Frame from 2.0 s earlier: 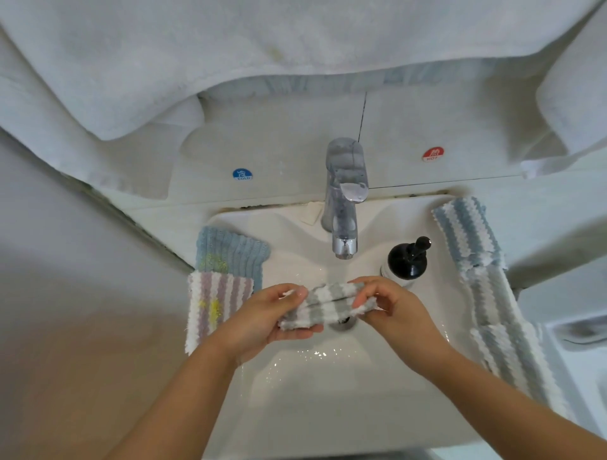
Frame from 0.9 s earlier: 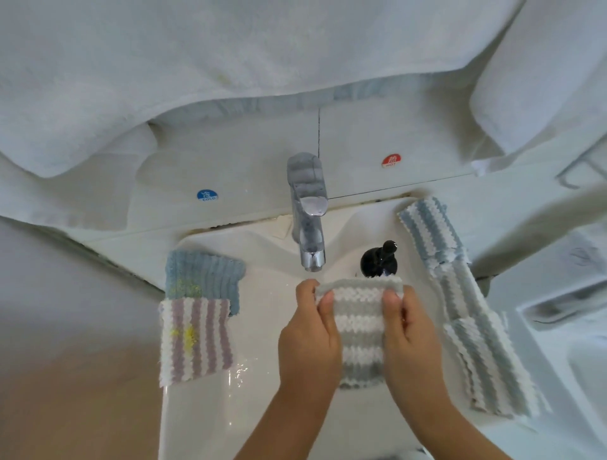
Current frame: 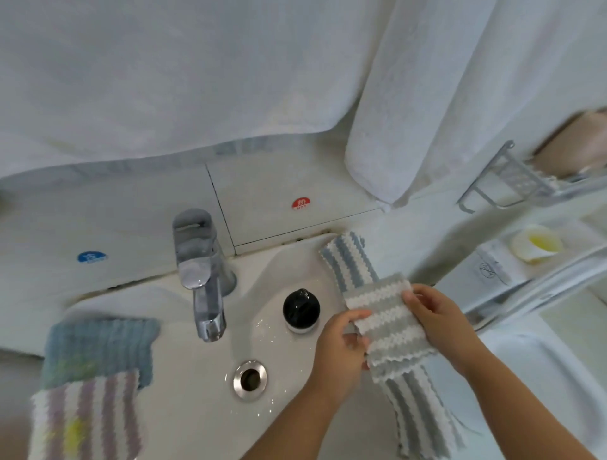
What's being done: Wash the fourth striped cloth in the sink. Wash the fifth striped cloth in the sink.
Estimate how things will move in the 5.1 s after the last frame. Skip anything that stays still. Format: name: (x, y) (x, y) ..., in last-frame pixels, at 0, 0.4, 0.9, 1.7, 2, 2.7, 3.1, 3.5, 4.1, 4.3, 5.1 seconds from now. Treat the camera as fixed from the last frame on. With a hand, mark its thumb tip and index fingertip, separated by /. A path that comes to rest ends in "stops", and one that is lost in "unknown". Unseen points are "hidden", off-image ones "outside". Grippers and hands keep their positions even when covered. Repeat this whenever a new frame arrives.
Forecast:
grey and white striped cloth: (391, 326) (383, 329) (377, 326) (369, 329) stops
pink and white striped cloth: (85, 422) (85, 422) (85, 422) (85, 422) (85, 431) (79, 436) (199, 391) (227, 373) (234, 362) stops
left hand: (365, 339)/(373, 317) (369, 340)/(371, 308) (363, 351)/(355, 314) outside outside outside (176, 435)/(152, 362) (209, 414)/(200, 329) (217, 396)/(209, 318) (217, 399)/(211, 320) (215, 399)/(207, 325)
right hand: (404, 291)/(397, 295) (392, 299)/(386, 294) (383, 317)/(395, 290) (85, 385)/(76, 374) (63, 401)/(78, 398) (63, 385)/(53, 402) (198, 348)/(185, 356) (274, 299)/(261, 314) (194, 266)/(180, 301) (256, 272)/(258, 280) (308, 284)/(304, 285)

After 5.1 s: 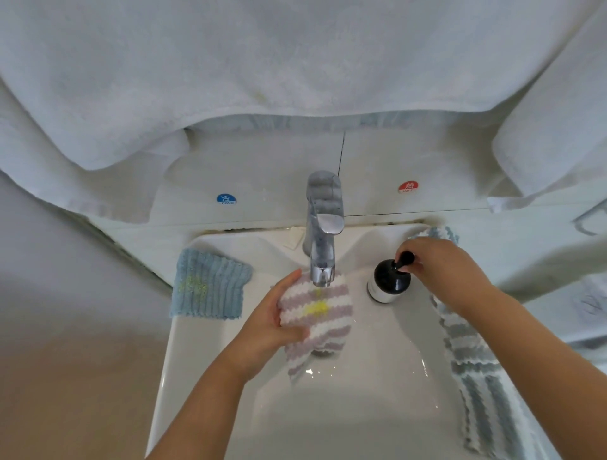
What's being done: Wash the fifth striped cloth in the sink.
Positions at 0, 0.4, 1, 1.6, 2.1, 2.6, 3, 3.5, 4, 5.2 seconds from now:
pink and white striped cloth: (318, 318) (319, 314) (321, 314) (324, 321) (331, 321) (299, 323) (314, 340) (343, 315) (308, 313) (319, 323)
chrome faucet lever: (328, 209) (328, 209) (326, 209) (325, 195) (328, 199) stops
left hand: (308, 339)/(305, 277) (310, 335)/(307, 274) (309, 334)/(309, 269) (313, 342)/(317, 276) (320, 344)/(325, 279) (287, 352)/(282, 279) (301, 375)/(297, 296) (327, 346)/(331, 286) (294, 342)/(293, 269) (306, 346)/(310, 274)
right hand: (404, 263)/(399, 264) (401, 273)/(394, 248) (329, 212)/(320, 245) (330, 195)/(321, 225) (352, 275)/(335, 300) (325, 281)/(308, 296) (339, 296)/(321, 305) (365, 275)/(349, 288) (326, 275)/(317, 290) (355, 265)/(349, 279)

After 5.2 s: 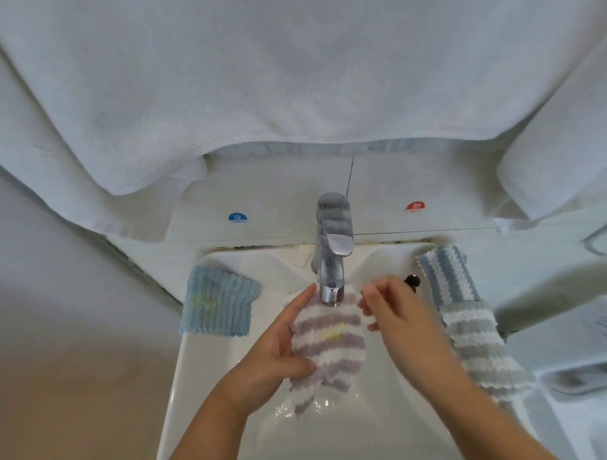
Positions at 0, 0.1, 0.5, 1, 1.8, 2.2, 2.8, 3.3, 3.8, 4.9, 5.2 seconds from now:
pink and white striped cloth: (328, 343) (331, 345) (354, 346) (379, 344) (389, 314) (388, 313) (383, 319) (362, 346) (333, 364) (315, 373) (320, 367)
black pump soap bottle: (409, 285) (409, 285) (409, 285) (409, 285) (397, 292) (396, 295) (397, 300) stops
left hand: (315, 367)/(319, 293) (321, 369)/(325, 295) (351, 363)/(355, 306) (371, 366)/(372, 302) (389, 331)/(382, 275) (387, 331)/(383, 275) (378, 342)/(375, 280) (358, 368)/(347, 317) (302, 327)/(313, 352) (300, 312)/(324, 336) (303, 306)/(326, 326)
right hand: (365, 286)/(359, 299) (367, 311)/(359, 316) (367, 314)/(354, 311) (405, 315)/(395, 329) (400, 258)/(385, 261) (398, 257)/(385, 262) (451, 292)/(438, 300) (387, 325)/(365, 316) (346, 324)/(330, 334) (320, 316)/(312, 348) (324, 316)/(312, 341)

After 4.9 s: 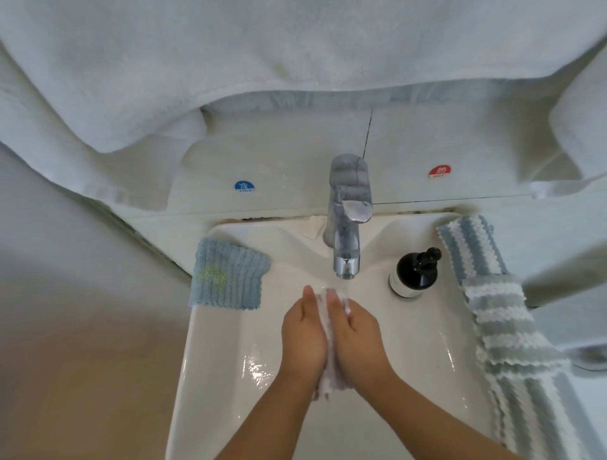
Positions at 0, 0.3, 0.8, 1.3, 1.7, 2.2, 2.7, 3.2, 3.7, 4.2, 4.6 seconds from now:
pink and white striped cloth: (328, 346) (333, 341) (345, 342) (336, 333) (340, 336) (341, 333) (343, 335) (339, 331) (345, 336) (337, 337) (339, 332)
left hand: (311, 285)/(337, 310) (315, 278)/(340, 300) (332, 284)/(357, 307) (315, 271)/(342, 294) (320, 276)/(346, 298) (322, 270)/(347, 290) (328, 279)/(354, 297) (320, 272)/(346, 292) (328, 279)/(355, 300) (319, 274)/(345, 295) (319, 268)/(347, 289)
right hand: (333, 289)/(324, 321) (338, 289)/(325, 315) (347, 275)/(339, 303) (337, 291)/(325, 317) (338, 280)/(328, 305) (344, 279)/(338, 307) (344, 278)/(337, 304) (344, 283)/(342, 313) (346, 277)/(345, 308) (341, 290)/(335, 320) (341, 290)/(340, 324)

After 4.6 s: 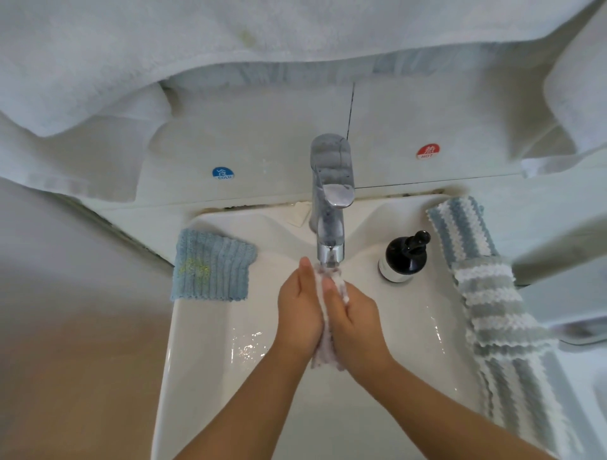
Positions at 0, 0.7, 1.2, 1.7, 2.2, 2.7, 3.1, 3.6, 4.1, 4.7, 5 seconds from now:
pink and white striped cloth: (325, 321) (333, 327) (333, 326) (322, 318) (321, 323) (328, 306) (330, 317) (327, 325) (337, 317) (335, 314) (330, 315)
left hand: (304, 256)/(334, 276) (316, 265)/(344, 285) (316, 268)/(341, 286) (303, 322)/(314, 294) (314, 299)/(310, 287) (294, 277)/(317, 275) (290, 271)/(312, 299) (305, 258)/(326, 289) (319, 265)/(338, 290) (317, 260)/(336, 283) (311, 258)/(335, 278)
right hand: (326, 278)/(326, 313) (335, 273)/(326, 302) (331, 267)/(327, 297) (364, 299)/(352, 295) (318, 278)/(306, 294) (352, 263)/(336, 279) (353, 268)/(352, 299) (329, 271)/(318, 300) (338, 261)/(329, 289) (335, 266)/(326, 291) (330, 273)/(325, 300)

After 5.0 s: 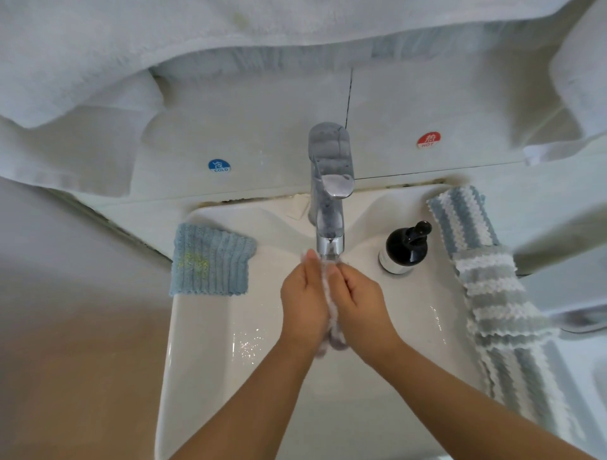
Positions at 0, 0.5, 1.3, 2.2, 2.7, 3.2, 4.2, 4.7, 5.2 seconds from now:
left hand: (311, 251)/(335, 271) (316, 254)/(337, 276) (311, 248)/(336, 271) (302, 246)/(326, 270) (317, 257)/(340, 273) (299, 249)/(325, 270) (316, 278)/(288, 304) (302, 249)/(312, 287) (314, 257)/(338, 285)
right hand: (330, 266)/(325, 293) (337, 257)/(331, 284) (329, 266)/(323, 293) (322, 276)/(323, 305) (331, 253)/(323, 276) (325, 286)/(330, 317) (342, 260)/(327, 268) (329, 263)/(333, 291) (330, 259)/(337, 291)

